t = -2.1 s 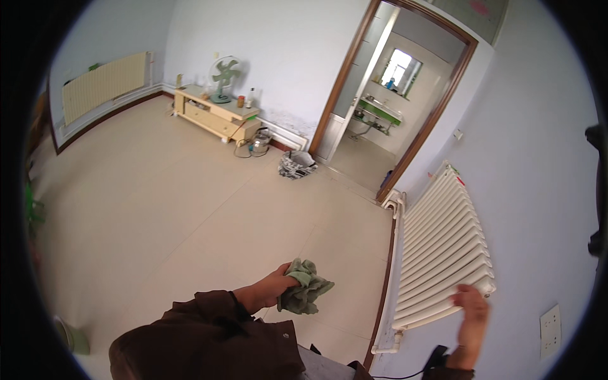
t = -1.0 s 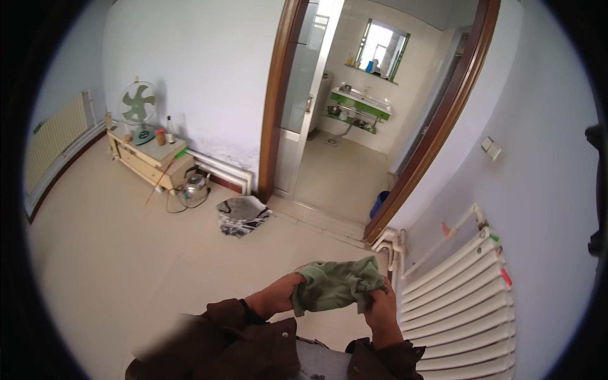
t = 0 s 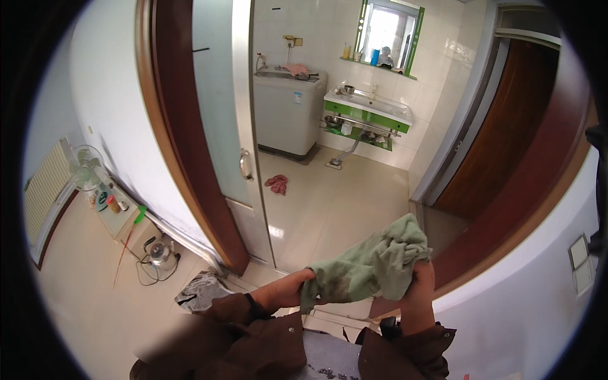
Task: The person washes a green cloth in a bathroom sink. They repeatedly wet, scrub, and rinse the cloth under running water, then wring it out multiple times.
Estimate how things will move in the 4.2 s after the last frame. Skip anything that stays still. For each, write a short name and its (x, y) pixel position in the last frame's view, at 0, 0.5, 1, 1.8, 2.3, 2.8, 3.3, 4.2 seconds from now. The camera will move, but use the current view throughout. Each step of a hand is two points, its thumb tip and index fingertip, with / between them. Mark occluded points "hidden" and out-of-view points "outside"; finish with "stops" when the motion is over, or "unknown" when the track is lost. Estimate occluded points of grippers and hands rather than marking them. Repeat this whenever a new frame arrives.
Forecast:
green cloth: (371, 266) (384, 166) (392, 131) (382, 102) (373, 103) (365, 116) (361, 110) (362, 120)
left hand: (315, 274)/(334, 275) (352, 188)/(358, 191) (367, 145)/(369, 147) (368, 101)/(370, 102) (362, 97)/(360, 99) (360, 109)/(352, 113) (357, 111)/(362, 114) (358, 113)/(355, 119)
right hand: (410, 261)/(405, 241) (414, 158)/(413, 143) (413, 123)/(408, 120) (400, 102)/(397, 97) (387, 105)/(385, 103) (373, 121)/(375, 118) (362, 109)/(361, 108) (370, 125)/(371, 124)

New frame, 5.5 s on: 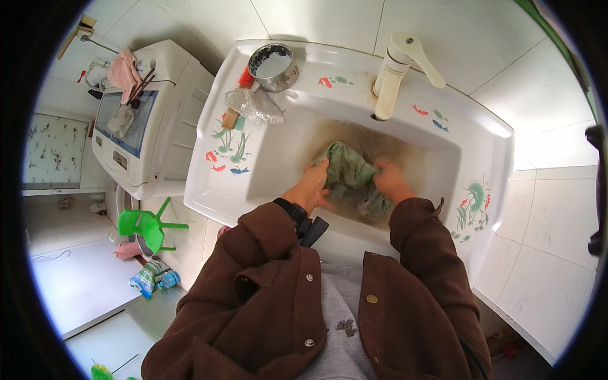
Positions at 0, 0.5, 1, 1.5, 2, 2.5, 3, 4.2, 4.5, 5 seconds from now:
green cloth: (350, 171) (333, 162) (361, 169) (340, 177) (351, 164) (359, 172) (347, 165) (342, 161) (352, 179) (351, 167)
left hand: (326, 157)/(323, 166) (327, 144)/(343, 155) (350, 150)/(350, 153) (324, 155)/(344, 165) (348, 155)/(358, 162) (332, 162)/(327, 173) (344, 154)/(356, 162) (335, 153)/(350, 159) (354, 158)/(362, 164) (336, 155)/(315, 164)
right hand: (376, 173)/(374, 161) (322, 173)/(329, 161) (380, 157)/(385, 160) (347, 177)/(340, 168) (346, 159)/(357, 160) (375, 175)/(374, 170) (331, 171)/(344, 161) (332, 163)/(341, 156) (358, 157)/(365, 156) (378, 171)/(374, 162)

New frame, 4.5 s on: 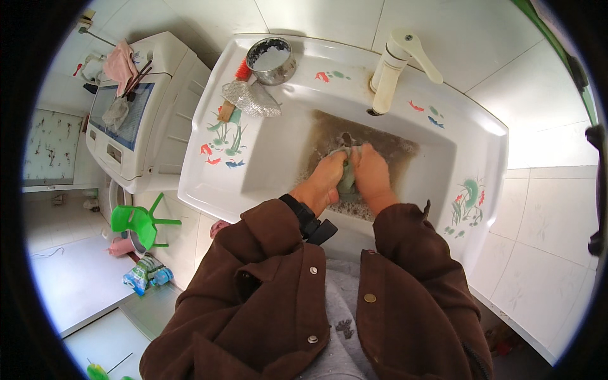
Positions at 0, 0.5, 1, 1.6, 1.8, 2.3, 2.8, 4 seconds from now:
green cloth: (347, 174) (346, 162) (336, 162) (353, 157) (341, 164) (336, 157) (353, 159) (357, 157)
left hand: (349, 152)/(357, 159) (331, 150)/(310, 159) (336, 144)/(347, 153) (331, 148)/(320, 155) (327, 148)/(323, 159) (343, 149)/(351, 157) (332, 149)/(322, 156) (331, 146)/(319, 154)
right hand: (353, 152)/(360, 151) (372, 166)/(369, 157) (327, 161)/(331, 155) (381, 170)/(384, 165) (368, 171)/(360, 156) (333, 156)/(338, 151) (382, 167)/(386, 165) (381, 167)/(389, 154)

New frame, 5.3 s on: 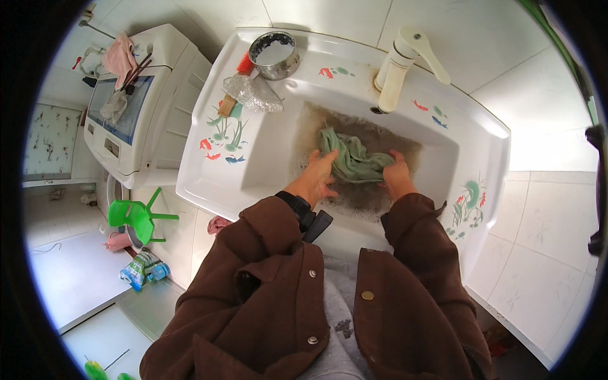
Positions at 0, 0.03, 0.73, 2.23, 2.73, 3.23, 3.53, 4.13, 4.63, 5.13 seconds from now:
green cloth: (354, 161) (355, 160) (339, 166) (352, 170) (363, 147) (335, 168) (335, 160) (356, 158) (329, 167) (358, 172)
left hand: (338, 149)/(318, 155) (337, 148)/(321, 155) (347, 141)/(358, 146) (338, 140)/(349, 143) (333, 149)/(332, 153) (327, 137)/(341, 147) (332, 143)/(346, 152) (331, 150)/(318, 149) (330, 141)/(343, 149) (348, 138)/(360, 146)
right hand: (378, 165)/(380, 156) (373, 165)/(373, 156) (346, 150)/(352, 153) (365, 156)/(371, 146) (373, 169)/(390, 145) (342, 174)/(335, 163) (329, 162)/(336, 151) (382, 164)/(389, 155) (330, 168)/(325, 158) (372, 135)/(373, 136)

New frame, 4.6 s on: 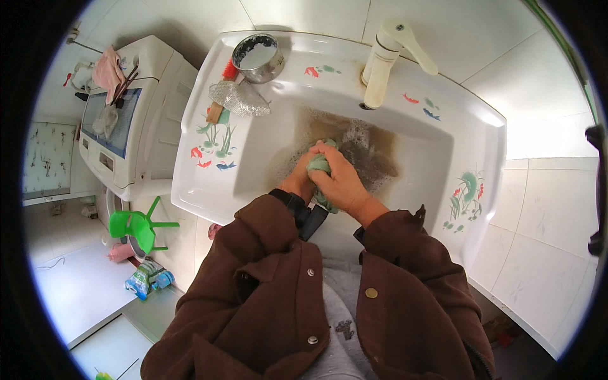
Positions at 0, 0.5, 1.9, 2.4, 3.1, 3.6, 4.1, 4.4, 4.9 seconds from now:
green cloth: (320, 167) (351, 170) (325, 166) (342, 180) (329, 165) (337, 153) (352, 154) (336, 166) (323, 166)
left hand: (321, 140)/(334, 148) (338, 137)/(352, 143) (320, 140)/(338, 152) (341, 143)/(351, 153) (324, 139)/(341, 152) (335, 145)/(347, 153) (332, 146)/(316, 152) (323, 140)/(335, 155) (339, 143)/(345, 151)
right hand: (321, 168)/(315, 158) (362, 132)/(364, 133) (329, 171)/(326, 164) (346, 143)/(352, 148) (336, 171)/(331, 158) (332, 148)/(341, 150) (373, 158)/(379, 151) (345, 167)/(339, 159) (327, 151)/(333, 154)

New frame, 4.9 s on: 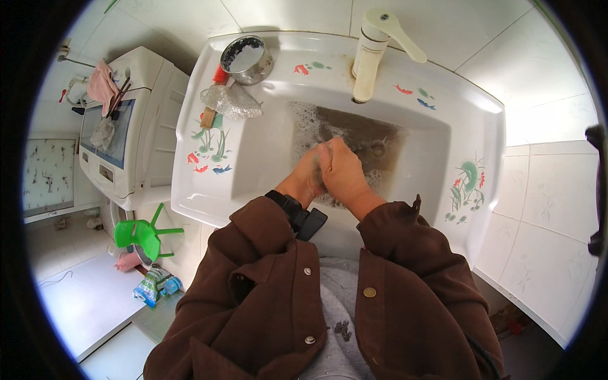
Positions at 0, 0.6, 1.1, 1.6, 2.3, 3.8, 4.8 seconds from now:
green cloth: (318, 163) (350, 157) (324, 150) (349, 158) (318, 151) (328, 147) (318, 151)
left hand: (334, 140)/(340, 147) (324, 143)/(320, 154) (322, 137)/(335, 148) (332, 141)/(340, 143) (320, 138)/(333, 143) (330, 141)/(339, 146) (315, 133)/(331, 141)
right hand: (321, 149)/(328, 151) (374, 159)/(374, 147) (309, 160)/(316, 151) (365, 138)/(372, 141) (311, 158)/(313, 150) (330, 145)/(338, 144) (308, 161)/(309, 154)

